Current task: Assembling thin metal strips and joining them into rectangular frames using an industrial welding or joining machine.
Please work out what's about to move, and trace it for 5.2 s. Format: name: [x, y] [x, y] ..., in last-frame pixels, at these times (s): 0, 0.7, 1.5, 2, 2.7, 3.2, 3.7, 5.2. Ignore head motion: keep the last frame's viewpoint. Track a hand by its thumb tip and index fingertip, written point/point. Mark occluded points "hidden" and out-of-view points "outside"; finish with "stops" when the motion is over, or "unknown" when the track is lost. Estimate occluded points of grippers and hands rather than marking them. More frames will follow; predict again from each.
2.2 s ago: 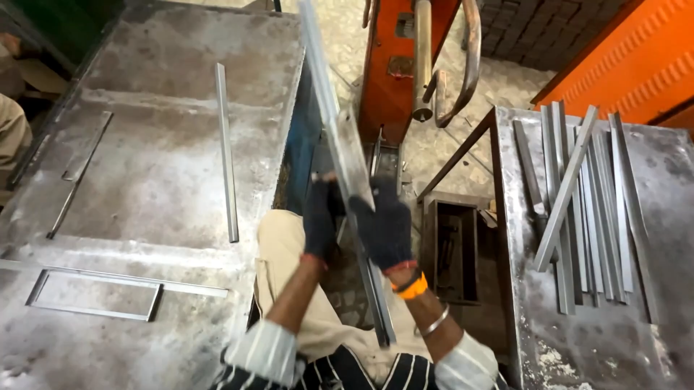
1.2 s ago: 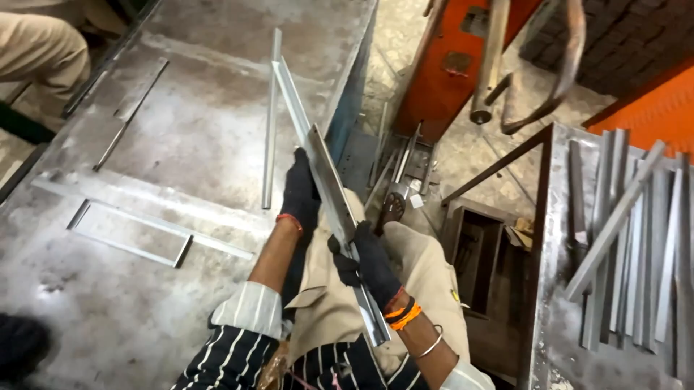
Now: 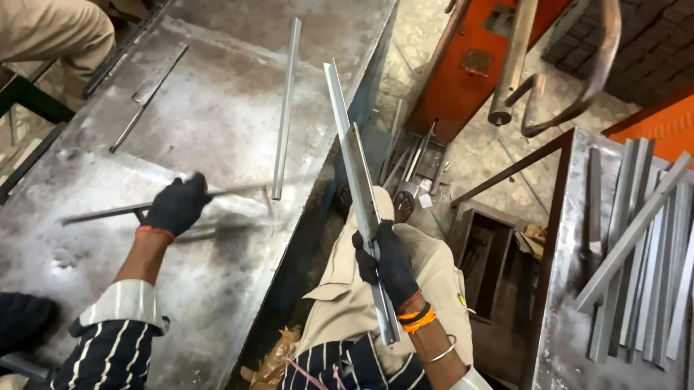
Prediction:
long metal angle strip: [359, 204] [387, 198] [471, 207] [551, 200] [550, 190] [560, 175] [581, 106] [511, 234]
flat metal spacer plate with rod: [363, 182] [391, 172] [478, 176] [559, 177] [552, 175] [563, 161] hidden hidden
metal frame with two crosspieces: [195, 206] [371, 138] [504, 181] [613, 172] [600, 152] [603, 131] [608, 62] [518, 198]
left hand: [211, 201]/[202, 194] [351, 120]/[340, 92] [421, 157]/[417, 115] [504, 148]/[512, 103] [489, 153]/[502, 111] [509, 148]/[511, 149] [527, 80]/[521, 85] [450, 205]/[458, 191]
right hand: [386, 218]/[357, 244] [400, 232]/[385, 246] [463, 248]/[439, 257] [534, 239]/[497, 245] [529, 236]/[494, 234] [548, 207]/[535, 189] [576, 132]/[542, 147] [474, 290]/[472, 257]

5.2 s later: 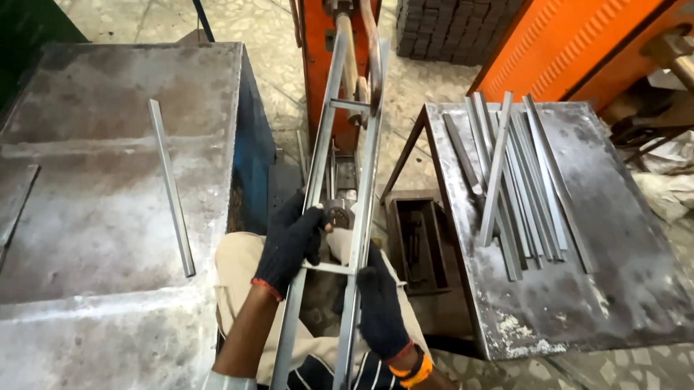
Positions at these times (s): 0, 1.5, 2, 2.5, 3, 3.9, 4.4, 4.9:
long metal angle strip: [363, 211] [348, 172] [263, 211] [83, 323] [47, 382] hidden hidden hidden
flat metal spacer plate with rod: hidden hidden [260, 215] [155, 335] [241, 254] [374, 197] [183, 210] [104, 228]
metal frame with two crosspieces: [327, 184] [312, 146] [218, 198] [32, 360] outside hidden hidden hidden
left hand: [317, 208]/[323, 193] [309, 166]/[312, 166] [229, 217]/[223, 199] [63, 353]/[56, 363] [158, 293]/[160, 283] [345, 230]/[354, 228] [203, 235]/[194, 224] [126, 247]/[119, 243]
right hand: [365, 269]/[360, 242] [354, 218]/[341, 213] [277, 234]/[280, 233] [246, 324]/[236, 320] [290, 267]/[281, 258] [366, 226]/[359, 228] [306, 262]/[304, 269] [321, 255]/[318, 261]

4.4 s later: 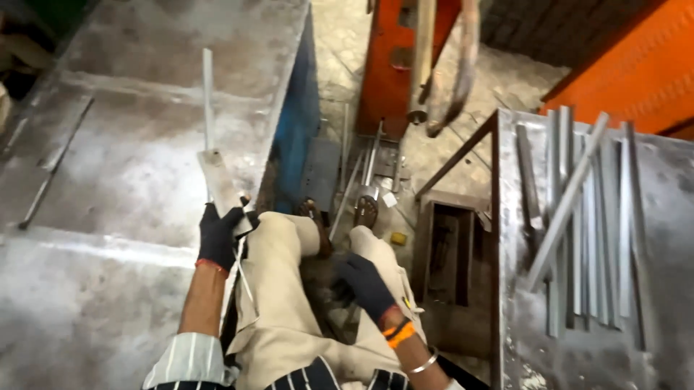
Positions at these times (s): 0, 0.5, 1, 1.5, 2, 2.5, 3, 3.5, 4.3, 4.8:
flat metal spacer plate with rod: [224, 193] [149, 181] [136, 165] stops
flat file with black handle: [530, 193] [530, 193] [530, 193] [526, 186] [540, 195] [446, 178] [447, 193] [443, 192] [448, 173] [446, 190]
left hand: [239, 210]/[232, 196] [164, 198]/[158, 192] [241, 184]/[239, 182] [367, 200]/[369, 197] [364, 172]/[368, 170] [450, 73]/[456, 67] [457, 92]/[470, 105] [458, 98]/[463, 110] [461, 80]/[467, 94] [449, 98]/[455, 109]
right hand: [339, 263]/[335, 269] [356, 257]/[350, 262] [422, 240]/[424, 239] [525, 214]/[531, 214] [544, 193]/[530, 194] [458, 177]/[444, 179] [452, 213]/[428, 223] [450, 216]/[428, 227] [453, 195]/[431, 215] [451, 213]/[434, 231]

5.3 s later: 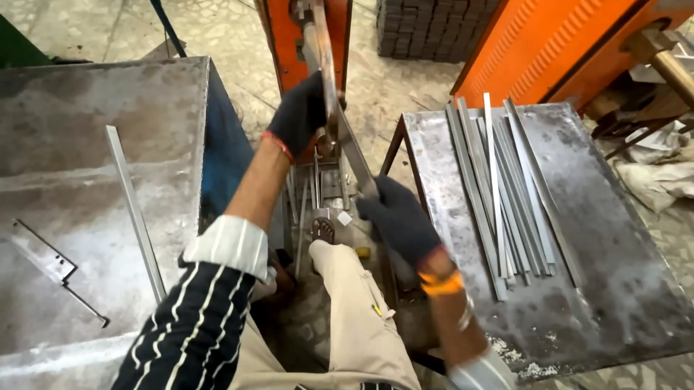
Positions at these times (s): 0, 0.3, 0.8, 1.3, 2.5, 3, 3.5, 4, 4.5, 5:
flat file with black handle: [356, 157] [357, 158] [357, 224] [448, 185] [467, 181] stops
left hand: [322, 72]/[334, 80] [307, 110]/[311, 117] [309, 175]/[316, 174] [365, 230]/[367, 224] [356, 167]/[365, 179] [395, 184]/[409, 197] [374, 187]/[399, 192] [387, 165]/[393, 183] [419, 169]/[423, 184] [448, 187]/[451, 194]
right hand: [358, 196]/[364, 199] [409, 202]/[388, 171] [382, 267]/[380, 242] [454, 216]/[453, 202] [380, 219]/[370, 195] [465, 202]/[444, 180] [444, 224]/[408, 203] [431, 236]/[410, 204] [443, 220]/[429, 193] [450, 206]/[450, 196]

